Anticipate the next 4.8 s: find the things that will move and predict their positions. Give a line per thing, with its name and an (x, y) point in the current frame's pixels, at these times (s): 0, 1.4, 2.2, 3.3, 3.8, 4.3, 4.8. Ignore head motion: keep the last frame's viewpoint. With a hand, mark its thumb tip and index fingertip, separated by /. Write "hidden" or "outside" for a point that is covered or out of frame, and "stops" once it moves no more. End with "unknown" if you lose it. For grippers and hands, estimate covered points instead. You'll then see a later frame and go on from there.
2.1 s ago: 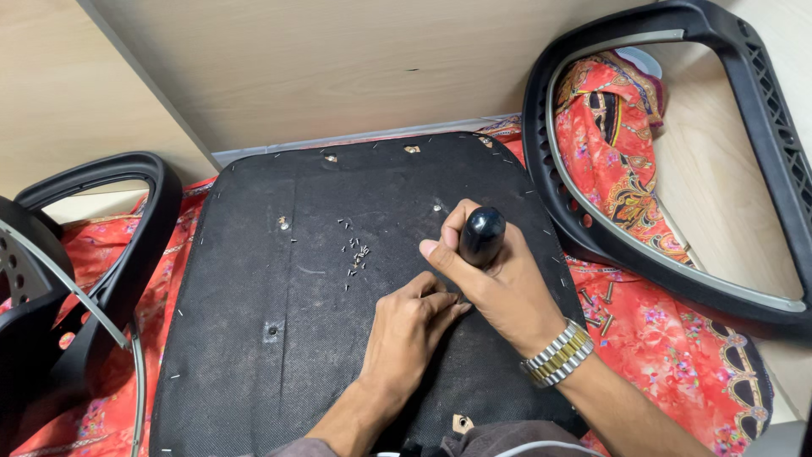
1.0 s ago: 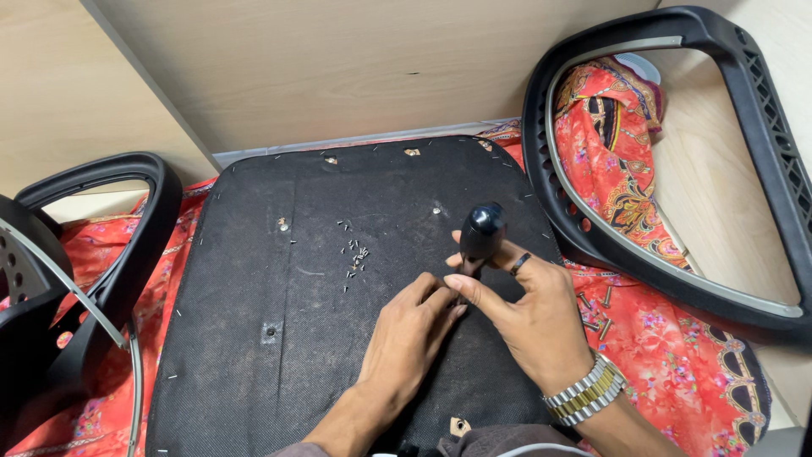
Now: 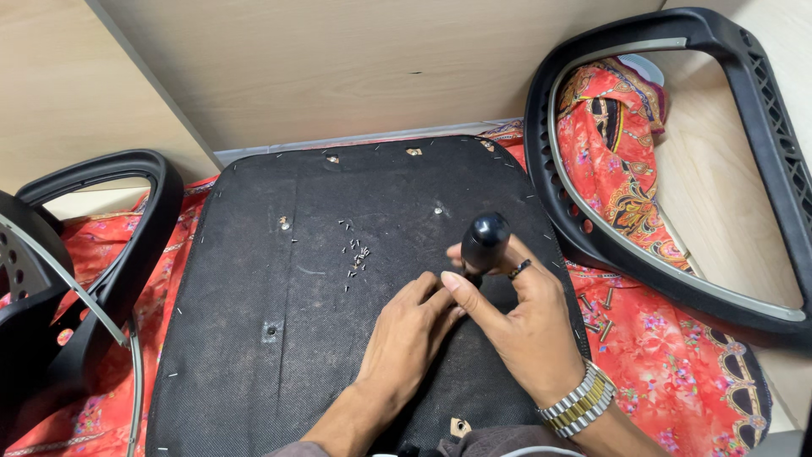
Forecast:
black-handled screwdriver: (482, 248) (490, 244) (483, 239) (499, 240) (488, 242) (484, 253) (477, 247)

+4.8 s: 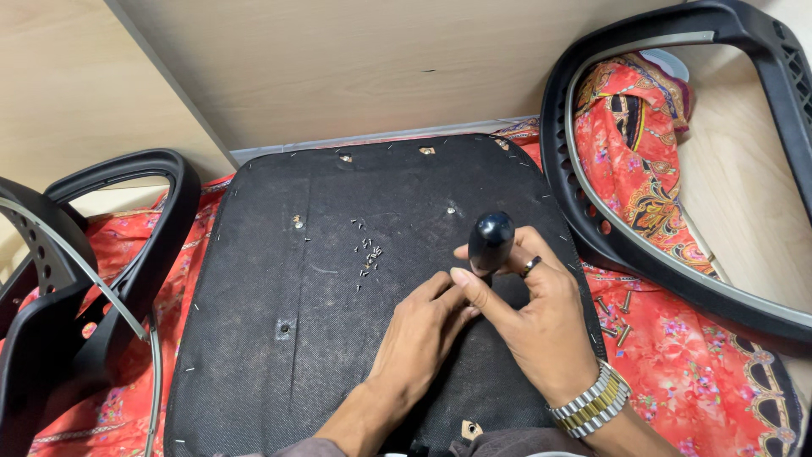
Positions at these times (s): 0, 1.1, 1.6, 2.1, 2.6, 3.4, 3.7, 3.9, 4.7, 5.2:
black-handled screwdriver: (488, 249) (510, 256) (480, 247) (478, 239) (496, 239) (505, 241) (499, 237) (501, 237) (510, 244) (503, 240)
left hand: (475, 309)/(470, 296) (472, 316)/(462, 305) (475, 309)/(476, 286) (477, 322)/(467, 309) (476, 318)/(461, 308) (477, 317)/(469, 309) (478, 317)/(460, 312) (479, 316)/(470, 303) (477, 316)/(474, 303) (476, 317)/(464, 304)
right hand: (460, 276)/(467, 253) (462, 281)/(466, 251) (452, 283)/(450, 247) (458, 275)/(462, 235) (466, 266)/(466, 255) (469, 263)/(461, 247) (467, 260)/(463, 264) (470, 260)/(464, 266) (474, 271)/(461, 261) (471, 270)/(458, 264)

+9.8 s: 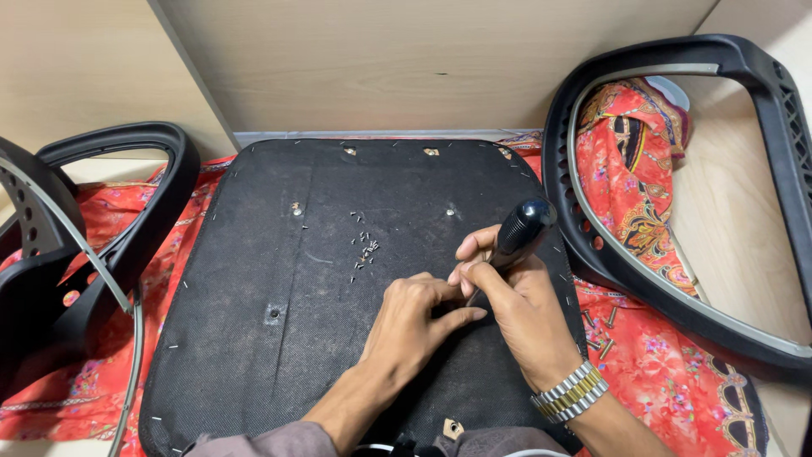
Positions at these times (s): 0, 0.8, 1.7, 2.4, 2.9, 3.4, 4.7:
black-handled screwdriver: (515, 237) (500, 231) (502, 238) (506, 246) (503, 237) (495, 232) (496, 234)
left hand: (480, 317)/(460, 303) (481, 312)/(466, 302) (474, 312)/(470, 301) (473, 309)/(469, 296) stops
right hand: (469, 264)/(463, 256) (469, 263)/(457, 260) (464, 265)/(452, 256) (461, 270)/(453, 262) (465, 269)/(456, 257) (462, 263)/(447, 265) (466, 267)/(450, 253)

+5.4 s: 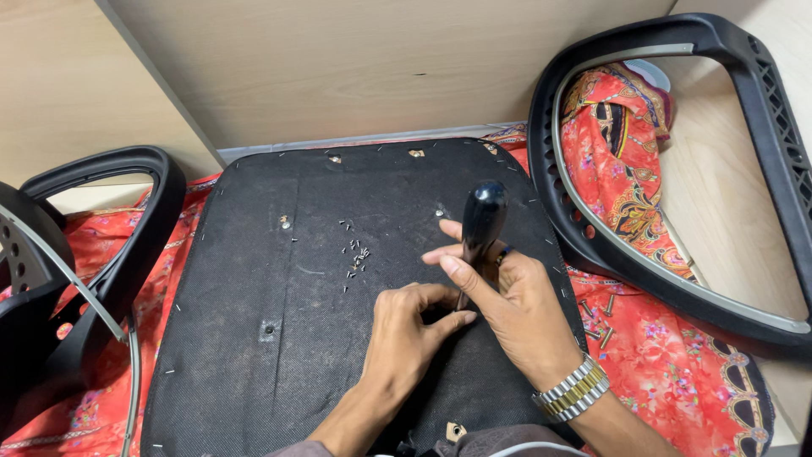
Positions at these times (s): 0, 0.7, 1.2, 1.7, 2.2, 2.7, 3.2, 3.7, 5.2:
black-handled screwdriver: (480, 230) (492, 226) (482, 251) (434, 241) (476, 230) (506, 228) (518, 243) (503, 229) (491, 229)
right hand: (453, 262)/(436, 255) (461, 250)/(452, 219) (438, 279)/(440, 246) (435, 284)/(438, 257) (448, 264)/(455, 250) (473, 249)/(452, 247) (453, 252)/(463, 279) (440, 223)/(469, 257) (440, 241)/(468, 269)

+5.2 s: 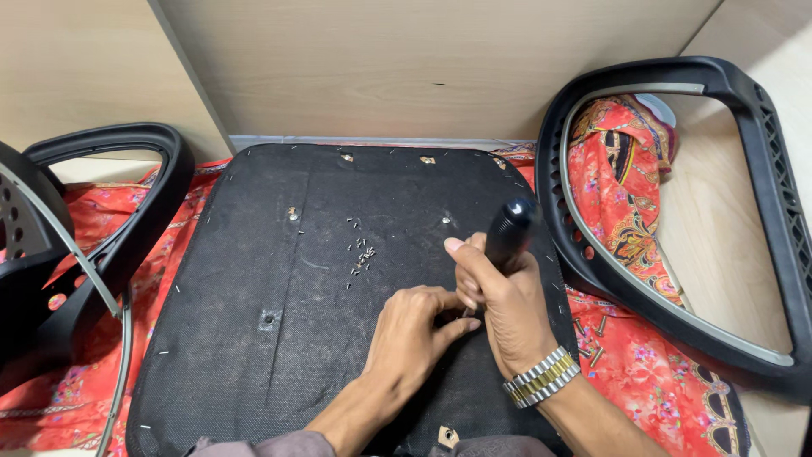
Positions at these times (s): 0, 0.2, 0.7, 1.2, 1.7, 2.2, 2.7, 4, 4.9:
black-handled screwdriver: (505, 239) (523, 259) (491, 247) (497, 273) (502, 242) (509, 238) (508, 225) (502, 228) (507, 234)
right hand: (453, 246)/(479, 276) (452, 264)/(489, 299) (445, 262)/(454, 245) (426, 283)/(450, 297) (454, 259)/(470, 229) (453, 248)/(468, 235) (467, 247)/(476, 233) (460, 277)/(468, 246) (464, 248)/(473, 246)

